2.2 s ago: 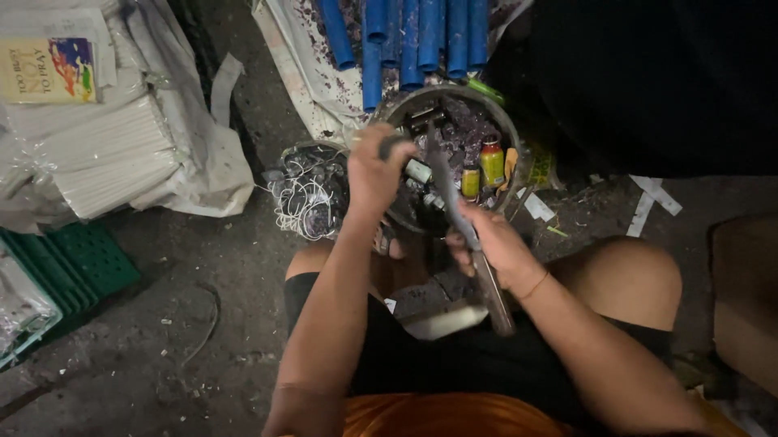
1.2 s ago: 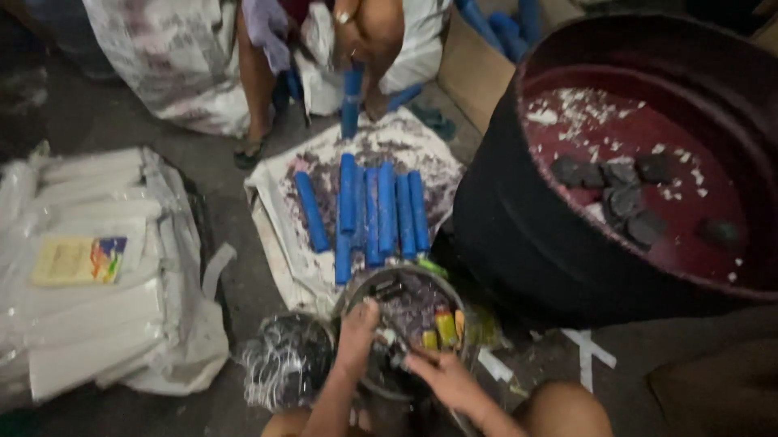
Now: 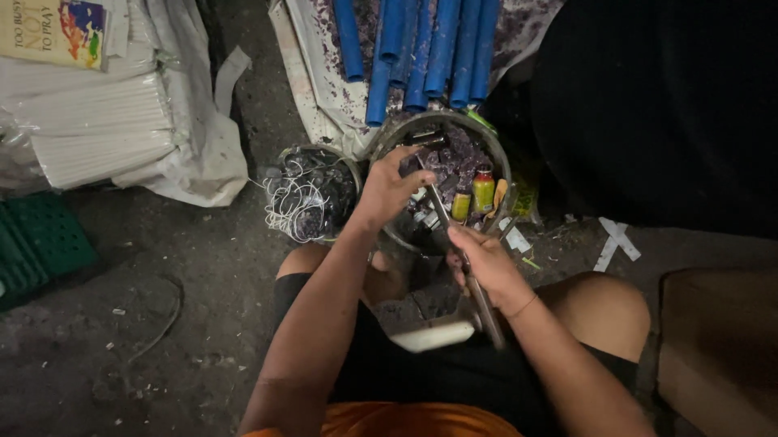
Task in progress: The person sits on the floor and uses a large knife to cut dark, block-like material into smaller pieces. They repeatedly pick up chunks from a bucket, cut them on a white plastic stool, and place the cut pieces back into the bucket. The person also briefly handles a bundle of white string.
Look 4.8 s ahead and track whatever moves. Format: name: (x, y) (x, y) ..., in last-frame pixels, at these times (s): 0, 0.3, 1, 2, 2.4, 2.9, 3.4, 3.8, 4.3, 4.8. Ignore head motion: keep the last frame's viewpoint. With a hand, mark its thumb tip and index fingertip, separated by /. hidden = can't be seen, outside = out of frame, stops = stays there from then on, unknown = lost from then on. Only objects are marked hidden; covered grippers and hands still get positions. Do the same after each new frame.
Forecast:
large knife: (457, 243) (456, 244) (466, 247) (463, 247) (464, 251) (463, 260) (458, 237) (459, 248) stops
left hand: (432, 171)/(419, 150) (437, 180)/(423, 159) (441, 197)/(430, 151) (440, 186)/(427, 165) (437, 200)/(425, 159) (435, 208)/(427, 173) (439, 201)/(431, 167) (445, 200)/(429, 166) (437, 212)/(428, 167) (428, 195)/(404, 160)
right hand: (450, 229)/(442, 231) (449, 232)/(440, 235) (449, 230)/(446, 223) (455, 228)/(446, 236) (452, 240)/(448, 237) (448, 224)/(443, 258) (449, 227)/(449, 210) (450, 229)/(442, 242) (455, 240)/(450, 233) (436, 228)/(434, 235)

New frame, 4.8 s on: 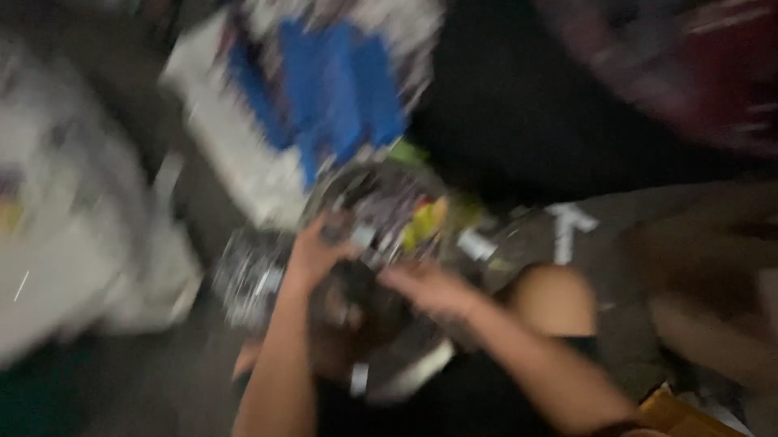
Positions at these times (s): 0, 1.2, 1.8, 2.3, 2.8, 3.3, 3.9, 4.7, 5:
large knife: (407, 279) (409, 240) (411, 249) (406, 252) (398, 253) (409, 220) (399, 236) (408, 246) (403, 236)
small dark flat piece: (338, 229) hidden hidden hidden hidden (371, 250) (260, 274) hidden hidden
left hand: (362, 243)/(335, 216) (160, 339)/(149, 339) (307, 272)/(297, 266) (300, 257)/(301, 257) (267, 254)/(264, 239) (352, 267)/(349, 245) (263, 275)/(251, 270) (231, 340)/(229, 338) (270, 327)/(232, 318)
right hand: (378, 271)/(384, 276) (384, 248)/(395, 251) (386, 256)/(397, 243) (378, 260)/(389, 243) (378, 264)/(379, 260) (384, 248)/(384, 225) (372, 260)/(379, 255) (392, 267)/(396, 259) (388, 262)/(397, 232)

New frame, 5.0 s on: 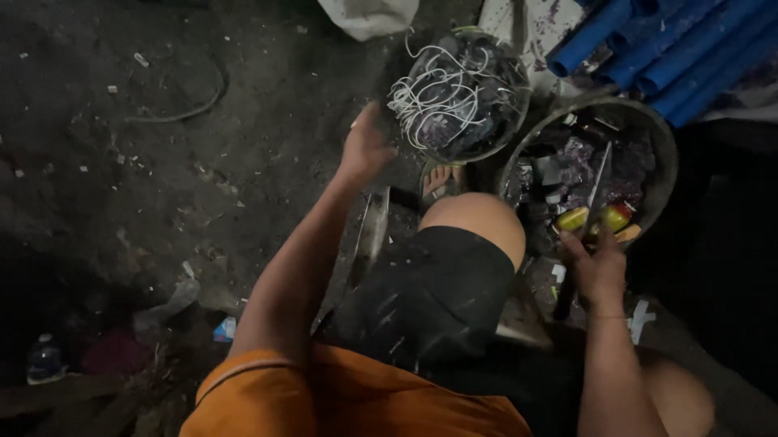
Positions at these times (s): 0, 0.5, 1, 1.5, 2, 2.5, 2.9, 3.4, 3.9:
large knife: (588, 225) (570, 189) stops
large bundle of white strings with dark discs: (438, 101) (438, 93) (444, 90) (456, 80) (466, 93) (478, 103) (507, 109) (606, 169) outside
left hand: (396, 150)/(376, 101) (415, 134)/(401, 83) (405, 118)/(402, 107) (428, 94)/(424, 77) (436, 102)/(432, 93) (437, 91)/(429, 96) (461, 81)/(451, 94) (572, 104)/(558, 122) outside
right hand: (565, 234)/(592, 218) (551, 244)/(579, 219) (552, 235)/(571, 222) (553, 230)/(568, 218) (556, 235)/(571, 220) (560, 233)/(571, 221) (558, 232)/(566, 220) (556, 226)/(564, 211) (693, 328)/(625, 274)

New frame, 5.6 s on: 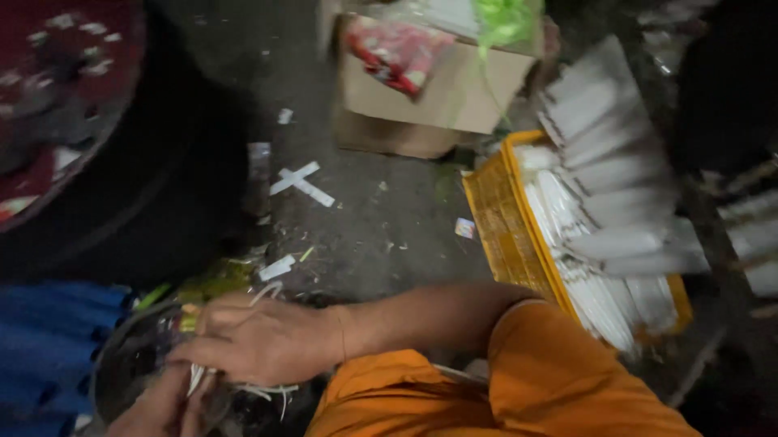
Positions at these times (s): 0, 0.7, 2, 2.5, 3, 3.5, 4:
large bundle of white strings with dark discs: (237, 358) (342, 230) outside (485, 1) outside hidden hidden
left hand: (206, 379)/(202, 329) (325, 257)/(320, 264) unknown
right hand: (218, 382)/(174, 356) (332, 257)/(303, 246) outside/(437, 5) (449, 16)/(444, 2) (426, 89)/(417, 45) (181, 328)/(142, 318) outside

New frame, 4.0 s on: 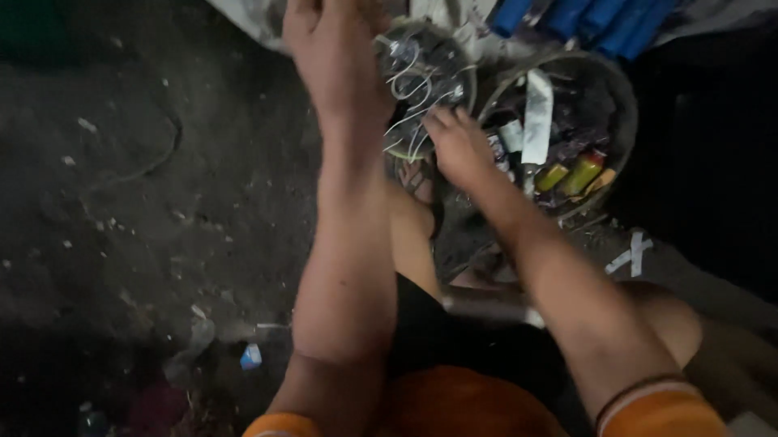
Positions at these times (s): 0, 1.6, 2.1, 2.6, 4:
small looped bunch of white strings with dark discs: (413, 103) outside outside hidden hidden
left hand: outside/(356, 0) (470, 30)/(463, 25) unknown
right hand: (445, 141)/(425, 115) outside outside (683, 282)/(712, 251) (499, 114)/(497, 112)

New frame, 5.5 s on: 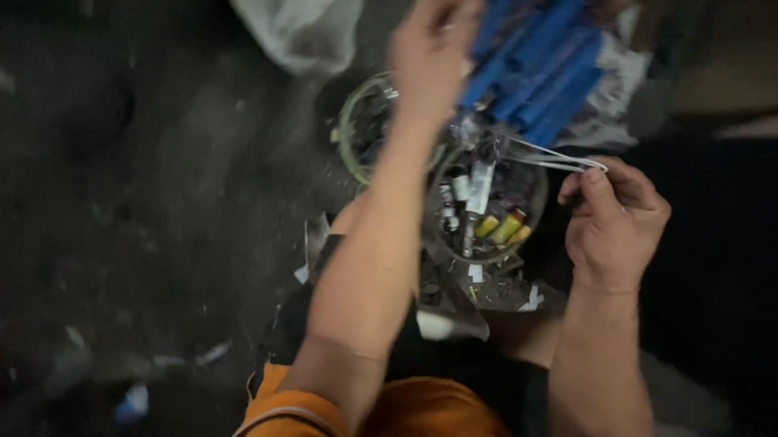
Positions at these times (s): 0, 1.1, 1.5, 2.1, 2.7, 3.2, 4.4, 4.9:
few white strings with dark discs: (535, 152) (671, 155) hidden hidden hidden hidden hidden hidden
small dark disc: hidden hidden hidden hidden hidden hidden (465, 133) (552, 175)
right hand: (590, 168)/(593, 165) (688, 166)/(720, 163) (461, 279)/(469, 260) (519, 270)/(531, 253) (429, 126)/(434, 108) (414, 135)/(410, 130) (451, 146)/(459, 124) (554, 189)/(549, 182)

